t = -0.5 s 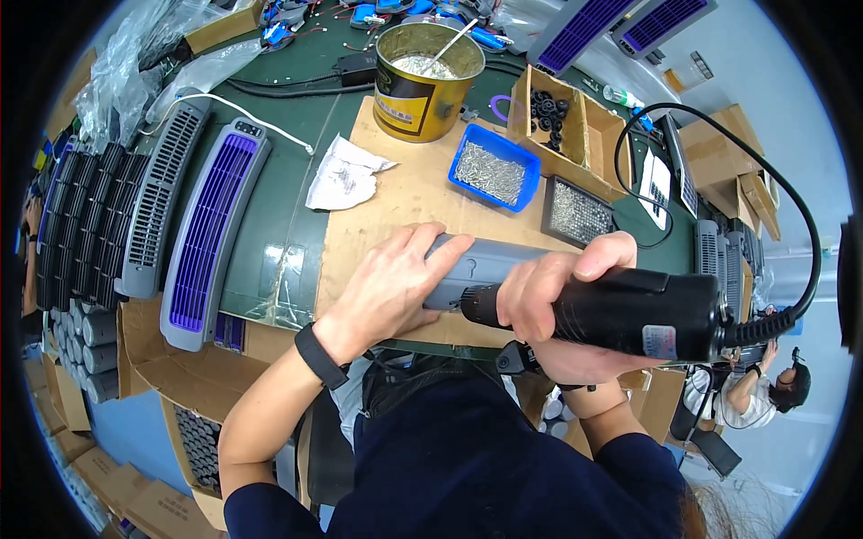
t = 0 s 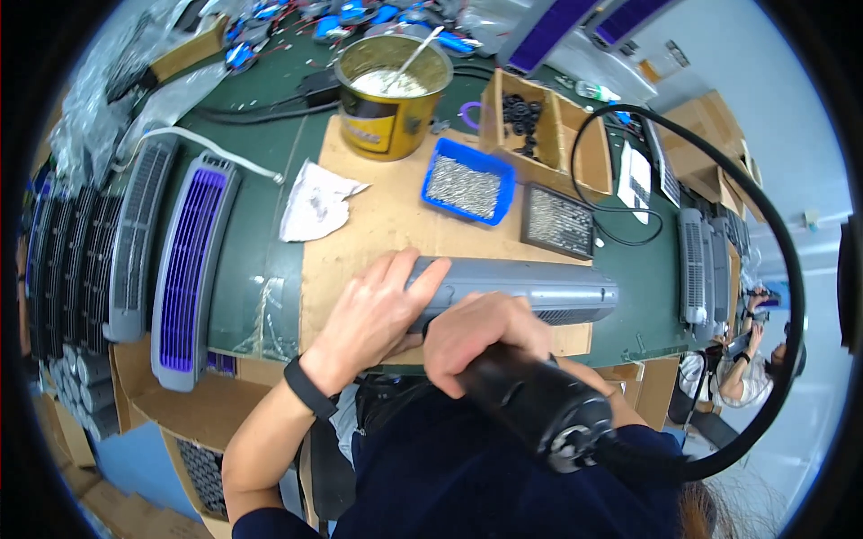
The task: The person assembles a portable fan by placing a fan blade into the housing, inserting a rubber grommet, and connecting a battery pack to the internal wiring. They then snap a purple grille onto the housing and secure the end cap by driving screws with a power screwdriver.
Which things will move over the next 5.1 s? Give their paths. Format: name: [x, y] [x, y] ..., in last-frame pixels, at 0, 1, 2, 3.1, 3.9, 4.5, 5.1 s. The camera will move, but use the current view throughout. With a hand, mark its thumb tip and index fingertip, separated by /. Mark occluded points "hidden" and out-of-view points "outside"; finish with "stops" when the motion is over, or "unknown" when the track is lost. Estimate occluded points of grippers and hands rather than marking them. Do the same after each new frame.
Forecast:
black power screwdriver: [506, 380] [659, 242] [649, 213] [627, 177] [519, 199] [631, 225] [642, 267]
gray fan housing with purple grille: [499, 287] [490, 308] [497, 318] [492, 318] [481, 331] [514, 318] [537, 299]
left hand: [412, 329]/[443, 261] [478, 337]/[489, 275] [458, 348]/[479, 280] [415, 350]/[391, 237] [407, 355]/[394, 294] [406, 360]/[431, 271] [444, 262]/[429, 235]
right hand: [456, 384]/[450, 355] [707, 261]/[631, 220] [706, 221]/[609, 174] [711, 201]/[532, 138] [524, 232]/[369, 202] [617, 240]/[634, 216] [618, 316]/[611, 274]

